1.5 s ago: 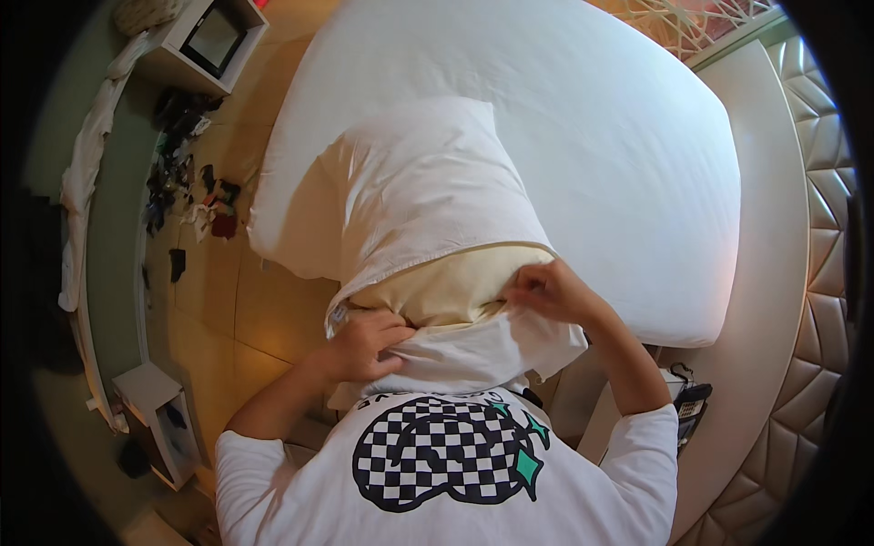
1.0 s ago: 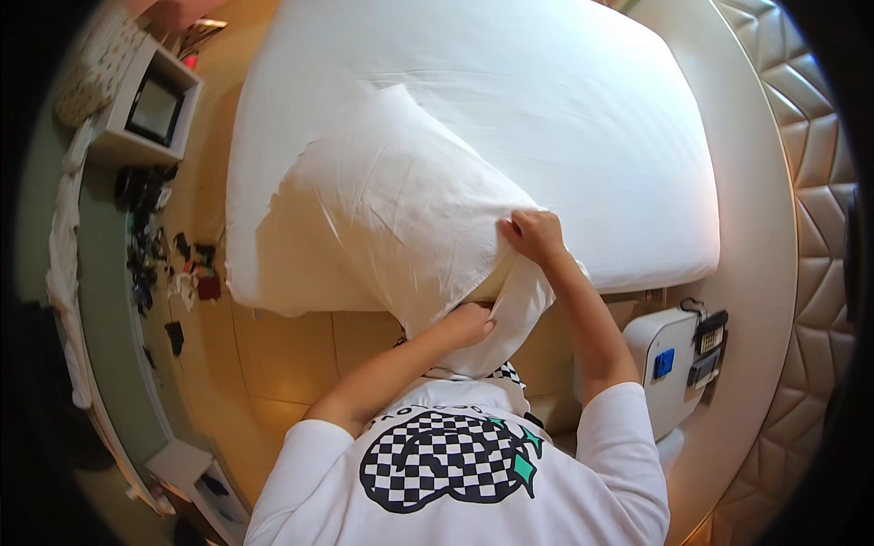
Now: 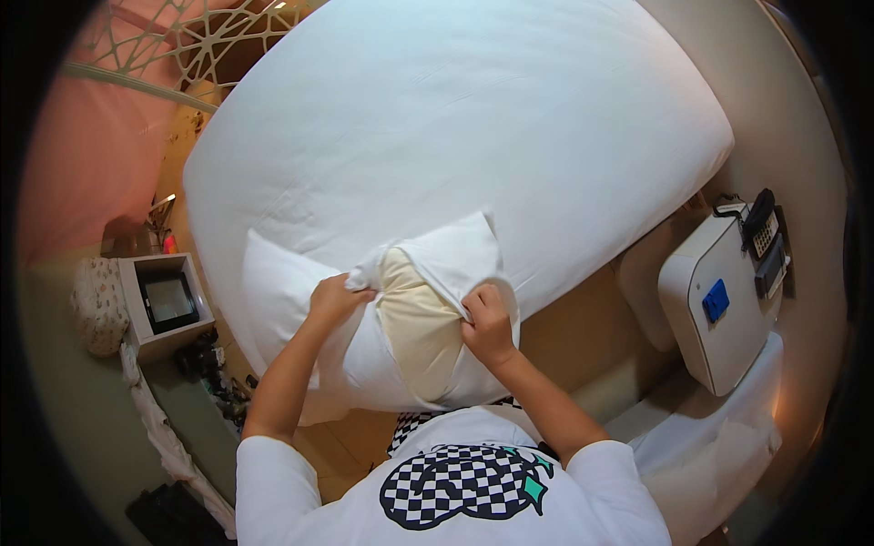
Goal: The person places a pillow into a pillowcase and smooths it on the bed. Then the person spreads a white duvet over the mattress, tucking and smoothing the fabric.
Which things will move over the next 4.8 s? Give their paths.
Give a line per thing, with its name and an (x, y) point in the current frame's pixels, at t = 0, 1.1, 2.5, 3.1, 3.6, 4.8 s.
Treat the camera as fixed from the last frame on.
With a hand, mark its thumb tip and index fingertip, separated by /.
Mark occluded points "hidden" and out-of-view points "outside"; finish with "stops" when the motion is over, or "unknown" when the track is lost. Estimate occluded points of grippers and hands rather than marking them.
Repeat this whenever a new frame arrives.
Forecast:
pillow in white pillowcase: (382, 321) (363, 283) (387, 293) (388, 285) (403, 287) (403, 280)
left hand: (376, 294)/(361, 289) (341, 230)/(342, 216) (375, 177)/(375, 172) (386, 162)/(388, 173) (380, 151)/(387, 159) (414, 191)/(414, 180)
right hand: (473, 313)/(469, 306) (379, 290)/(378, 285) (504, 297)/(512, 293) (472, 307)/(482, 293) (512, 327)/(520, 316) (430, 186)/(429, 184)

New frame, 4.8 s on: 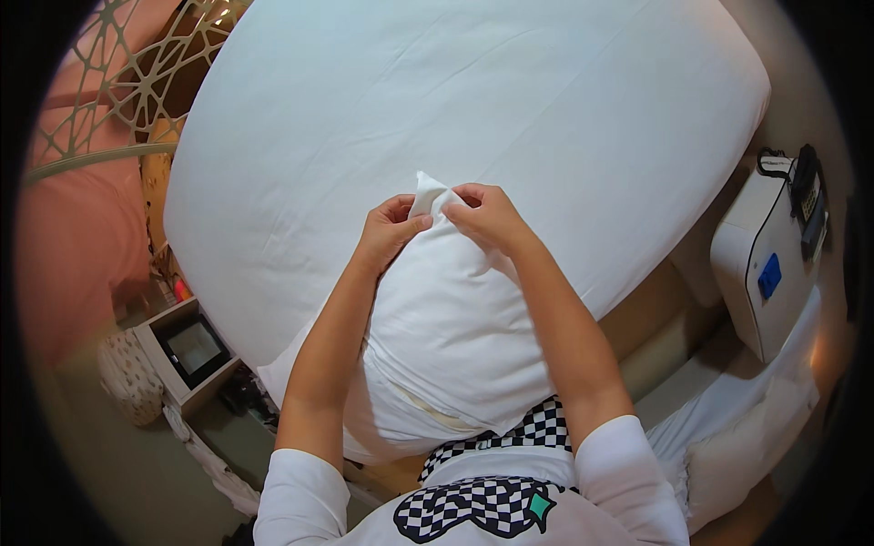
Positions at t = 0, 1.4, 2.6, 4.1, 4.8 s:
pillow in white pillowcase: (444, 334) (451, 347) (458, 337) outside outside
left hand: (431, 218)/(427, 199) (430, 242)/(436, 251) (448, 215)/(449, 206) (124, 466)/(108, 454) (279, 541)/(286, 534)
right hand: (452, 210)/(448, 201) (470, 228)/(476, 221) (525, 277)/(526, 273) unknown

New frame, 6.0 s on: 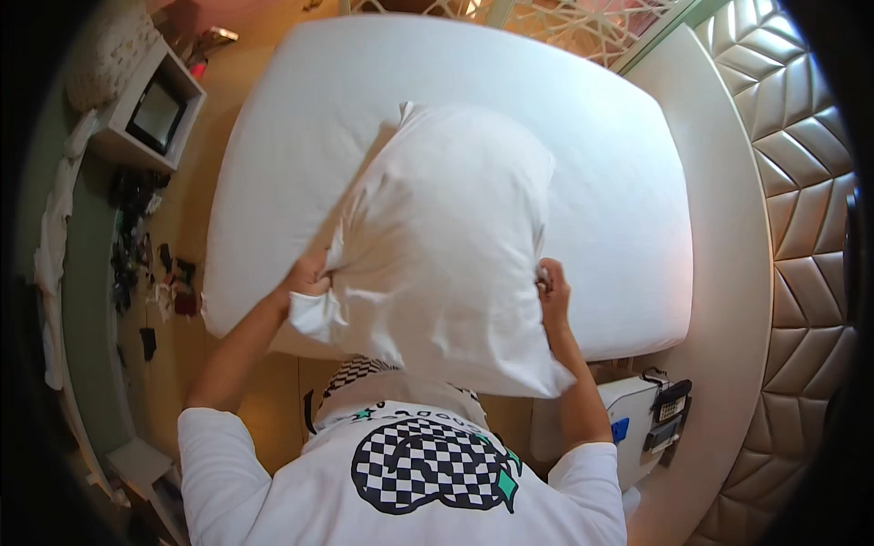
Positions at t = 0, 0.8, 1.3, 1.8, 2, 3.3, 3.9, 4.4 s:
pillow in white pillowcase: (444, 246) (449, 264) (450, 252) (449, 247) (445, 238) (435, 276) (433, 280) (431, 283)
left hand: (324, 279)/(347, 255) (376, 269)/(376, 277) (444, 340)/(440, 303) (438, 361)/(437, 330) (436, 324)/(440, 293) (342, 362)/(334, 341) (313, 362)/(315, 359) (296, 363)/(298, 361)
right hand: (545, 282)/(542, 265) (528, 297)/(528, 300) (442, 286)/(446, 257) (450, 252)/(459, 228) (470, 226)/(479, 202) (482, 408)/(476, 409) (488, 404)/(479, 406) (484, 413)/(488, 408)

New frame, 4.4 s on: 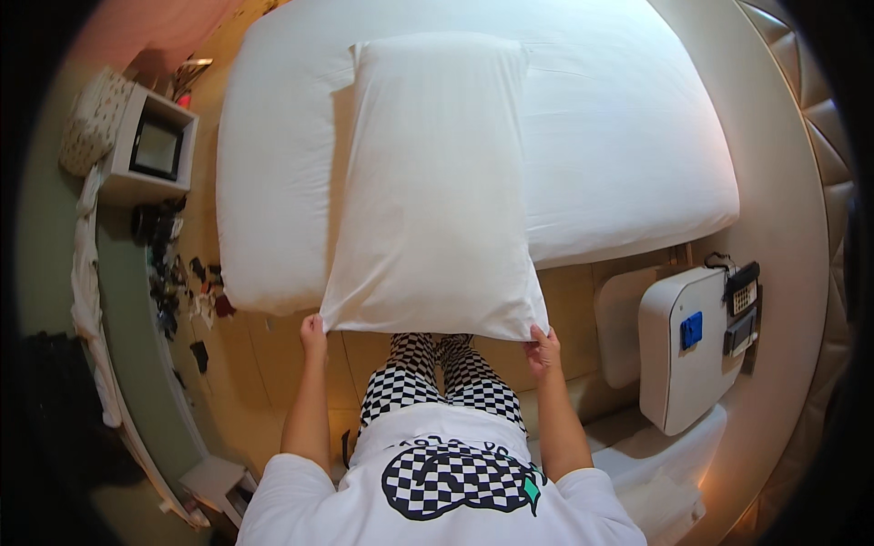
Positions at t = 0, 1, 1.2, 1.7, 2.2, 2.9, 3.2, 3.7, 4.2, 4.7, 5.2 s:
pillow in white pillowcase: (437, 191) (435, 204) (439, 204) (443, 210) (458, 205) (443, 204) (426, 207) (404, 209) (404, 207) (412, 207) (414, 199)
left hand: (318, 314)/(321, 312) (327, 328)/(332, 325) (336, 331)/(339, 329) (362, 327)/(362, 325) (383, 330)/(384, 326) (357, 323)/(368, 310) (373, 320)/(375, 306) (383, 311)/(385, 298) (378, 325)/(390, 297) (403, 310)/(398, 297) (389, 296)/(391, 290)
right hand: (534, 327)/(538, 322) (545, 346)/(545, 347) (545, 360)/(545, 361) (454, 328)/(451, 333) (446, 336)/(445, 337) (470, 341)/(464, 342) (376, 313)/(373, 305) (369, 315)/(363, 313) (384, 296)/(385, 286) (388, 291)/(386, 287) (390, 289)/(386, 285)

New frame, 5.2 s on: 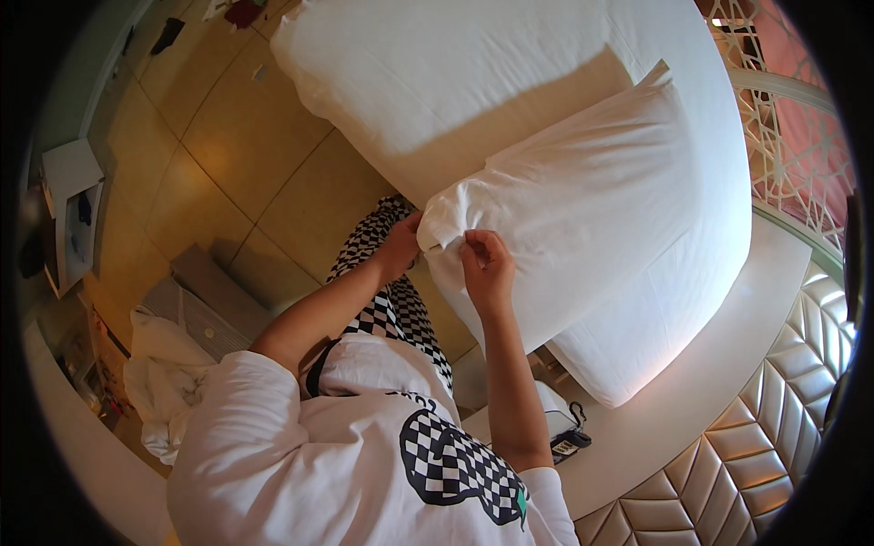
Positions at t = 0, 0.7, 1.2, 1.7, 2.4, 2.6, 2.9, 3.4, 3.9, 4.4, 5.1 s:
pillow in white pillowcase: (567, 218) (577, 221) (595, 231) (580, 226) (598, 236) (597, 228) (591, 235) (674, 317) (650, 467) outside (547, 527)
left hand: (440, 229)/(442, 219) (429, 222)/(428, 211) (396, 201)/(382, 181) (343, 206)/(352, 188) (396, 172)/(391, 155) (389, 194)/(372, 188) (371, 182)/(355, 188) (564, 149)/(552, 132) (603, 241)/(591, 251) (555, 425)/(551, 422) (486, 444)/(477, 442)
right hand: (467, 245)/(467, 238) (474, 271)/(484, 240) (493, 295)/(509, 264) (536, 308)/(562, 302) (502, 335)/(496, 326) (497, 333)/(481, 332) (484, 344)/(468, 335) (580, 273)/(560, 280) (579, 365)/(559, 357) (542, 502)/(539, 496) (531, 495)/(535, 492)

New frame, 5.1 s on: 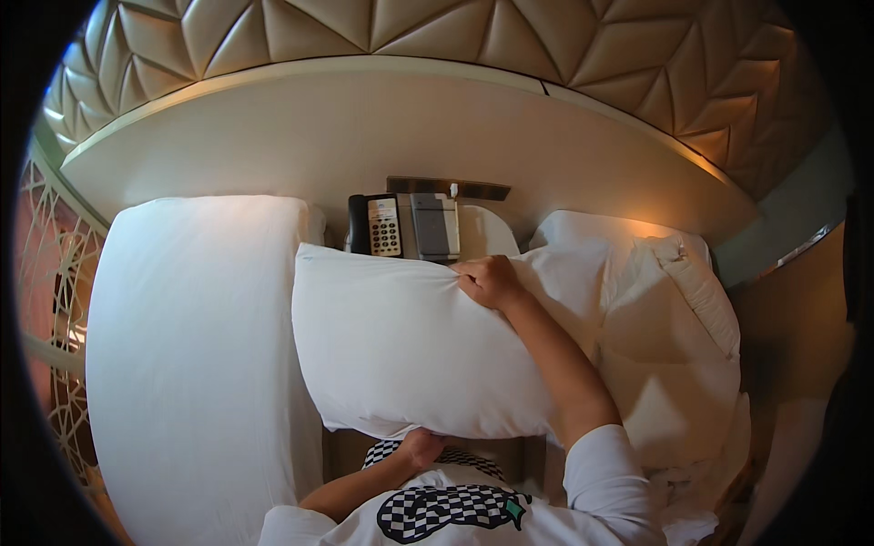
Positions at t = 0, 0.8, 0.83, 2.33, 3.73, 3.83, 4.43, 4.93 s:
pillow in white pillowcase: (437, 341) (485, 330) (481, 329) (491, 373) stops
crumpled white duvet cover: (676, 505) (676, 505) (676, 505) (629, 529) (696, 527) (680, 511) (670, 511) (661, 497)
white duvet: hidden (694, 490) (694, 490) (694, 490) (694, 490) (694, 490) (634, 532) (618, 508)
left hand: (435, 419)/(449, 414) (414, 346)/(409, 315) (412, 346)/(406, 314) outside/(588, 527) (698, 499)/(713, 495) (673, 488)/(692, 479) (643, 518)/(663, 506) (643, 507)/(656, 491)
right hand: (462, 279)/(455, 270) (455, 339)/(464, 313) (460, 345)/(470, 319) outside (693, 528)/(709, 519) (673, 512)/(688, 504) outside outside

